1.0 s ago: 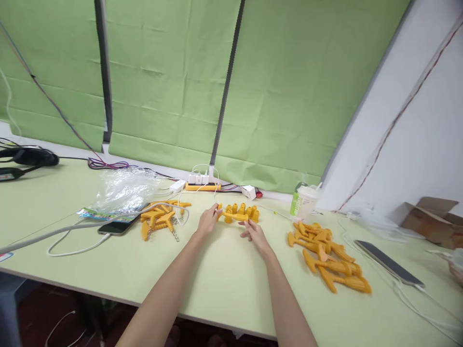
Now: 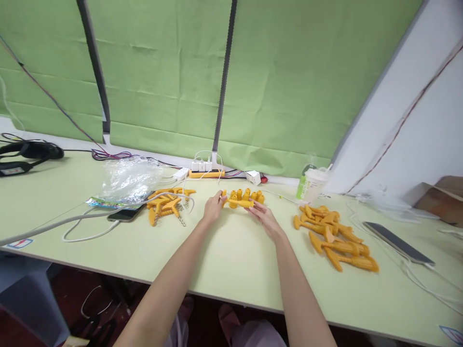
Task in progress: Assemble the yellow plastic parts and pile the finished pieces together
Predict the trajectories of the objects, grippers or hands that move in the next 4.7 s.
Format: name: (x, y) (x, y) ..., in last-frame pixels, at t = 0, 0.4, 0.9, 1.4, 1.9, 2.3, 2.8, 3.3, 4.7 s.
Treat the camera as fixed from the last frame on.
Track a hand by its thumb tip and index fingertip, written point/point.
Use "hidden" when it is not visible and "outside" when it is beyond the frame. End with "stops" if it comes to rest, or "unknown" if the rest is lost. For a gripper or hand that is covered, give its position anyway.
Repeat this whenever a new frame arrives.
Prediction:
left hand: (225, 196)/(225, 199) (226, 195)/(225, 199) (227, 196)/(226, 199) (227, 195)/(226, 199) (228, 195)/(228, 199) (228, 194)/(227, 199) (233, 196)/(228, 199) (235, 198)/(230, 198) (236, 201)/(228, 199)
right hand: (250, 206)/(249, 202) (253, 202)/(248, 204) (255, 200)/(252, 199) (254, 200)/(253, 196) (255, 199)/(251, 198) (251, 201)/(250, 202) (251, 201)/(248, 206) (252, 202)/(250, 205) (246, 204)/(246, 205)

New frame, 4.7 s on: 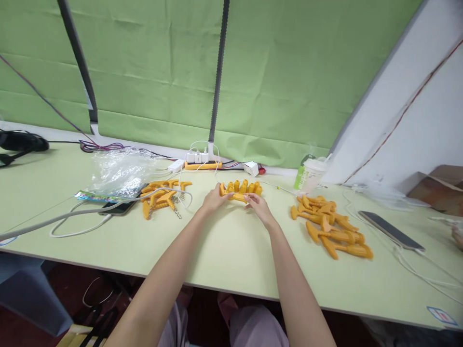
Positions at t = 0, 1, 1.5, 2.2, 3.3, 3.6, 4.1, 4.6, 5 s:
yellow T-handle corkscrew: hidden (183, 185) (191, 186) (202, 187) (225, 184) (229, 188) (220, 183) (224, 189) (222, 185)
yellow plastic corkscrew sheath: hidden (259, 193) (259, 193) (267, 190) (247, 194) (255, 196) (247, 196) (244, 195) (245, 189)
left hand: (234, 192)/(225, 190) (183, 192)/(184, 189) (188, 189)/(195, 186) (194, 195)/(199, 186) (230, 182)/(225, 178) (232, 189)/(230, 188) (219, 177)/(216, 185) (224, 182)/(222, 189) (224, 179)/(222, 187)
right hand: (244, 195)/(244, 196) (355, 212)/(356, 217) (256, 197)/(262, 188) (262, 189)/(267, 188) (244, 188)/(245, 193) (250, 188)/(250, 193) (249, 201)/(244, 195) (246, 198)/(241, 191) (247, 194)/(252, 185)

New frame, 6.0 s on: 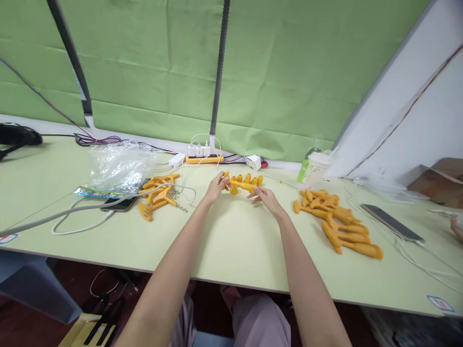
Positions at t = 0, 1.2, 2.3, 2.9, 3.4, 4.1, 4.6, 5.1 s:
yellow T-handle corkscrew: (229, 180) (226, 180) (227, 179) (228, 179) (226, 180) (227, 181) (229, 181) (295, 186)
yellow plastic corkscrew sheath: (249, 188) (245, 185) (245, 185) (245, 185) (244, 187) (246, 188) (247, 187) (310, 192)
left hand: (230, 176)/(228, 181) (228, 174)/(225, 180) (234, 177)/(228, 180) (234, 179)/(228, 180) (235, 181)/(228, 181) (231, 176)/(226, 183) (231, 174)/(229, 184) (207, 181)/(205, 179)
right hand: (252, 186)/(250, 190) (248, 189)/(250, 176) (248, 185)/(245, 186) (248, 185)/(245, 187) (246, 187)/(244, 188) (247, 192)/(247, 184) (242, 193)/(244, 180) (303, 192)/(302, 191)

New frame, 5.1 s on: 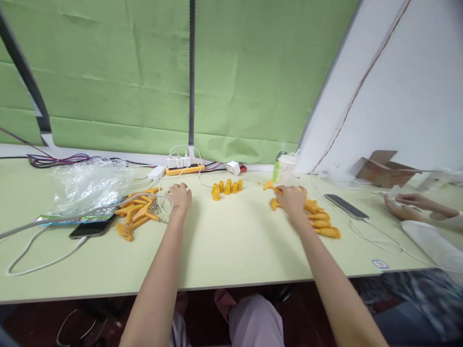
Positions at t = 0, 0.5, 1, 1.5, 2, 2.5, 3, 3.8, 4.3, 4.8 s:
yellow T-handle corkscrew: hidden hidden (147, 213) (153, 214) (167, 205) (214, 193) (216, 193) (198, 186) (199, 186) (205, 188)
yellow plastic corkscrew sheath: (216, 194) (216, 194) (214, 194) (227, 192) (226, 196) (233, 193) (238, 195) (232, 193) (235, 192) (223, 195)
left hand: (190, 190)/(187, 188) (171, 199)/(173, 197) (177, 197)/(183, 193) (161, 212)/(169, 207) (174, 206)/(175, 206) (212, 194)/(216, 194) (216, 194)/(218, 190) (199, 180)/(199, 185) (201, 180)/(201, 185) (208, 183)/(206, 188)
right hand: (277, 191)/(276, 190) (290, 194)/(289, 194) (214, 192)/(217, 188) (225, 193)/(225, 187) (222, 195)/(223, 194) (224, 194)/(225, 194) (230, 191)/(231, 192) (235, 187)/(235, 191) (239, 184)/(237, 189) (227, 190)/(226, 192)

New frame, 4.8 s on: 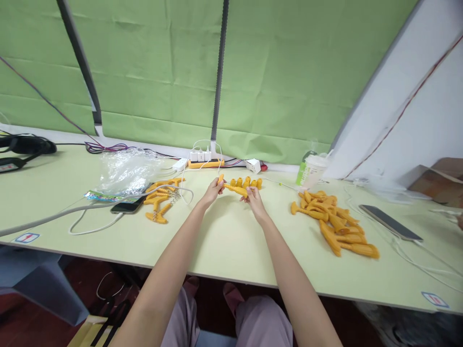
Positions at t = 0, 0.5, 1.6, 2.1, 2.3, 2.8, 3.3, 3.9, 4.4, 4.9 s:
left hand: (227, 178)/(225, 183) (227, 178)/(226, 182) (226, 177)/(224, 181) (234, 181)/(231, 184) (228, 178)/(226, 182) (233, 183)/(231, 186) stops

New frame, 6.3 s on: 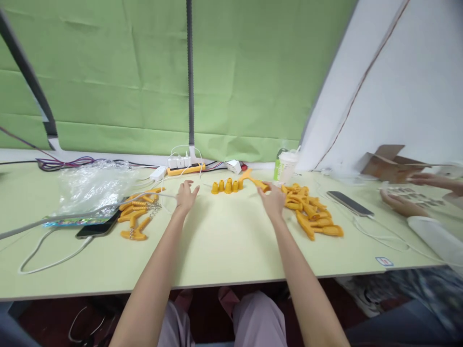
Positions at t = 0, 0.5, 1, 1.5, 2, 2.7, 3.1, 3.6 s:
yellow T-handle corkscrew: hidden hidden (172, 195) (159, 200) (156, 193) (214, 193) (215, 192) (201, 186)
yellow plastic corkscrew sheath: (240, 185) (240, 185) (239, 183) (239, 191) (234, 190) (227, 193) stops
yellow T-handle corkscrew: (153, 192) (153, 192) (177, 188) (162, 192) (164, 191) stops
left hand: (197, 186)/(193, 182) (164, 201)/(165, 199) (185, 201)/(195, 196) (178, 200)/(182, 199) (168, 182)/(170, 180) (214, 195)/(217, 195) (217, 192)/(216, 183) (200, 182)/(200, 187)
right hand: (259, 187)/(262, 183) (272, 191)/(272, 185) (235, 191)/(233, 182) (236, 194)/(238, 192) (231, 190)/(232, 184) (219, 191)/(219, 194) (223, 188)/(225, 190) (223, 195)/(226, 188)

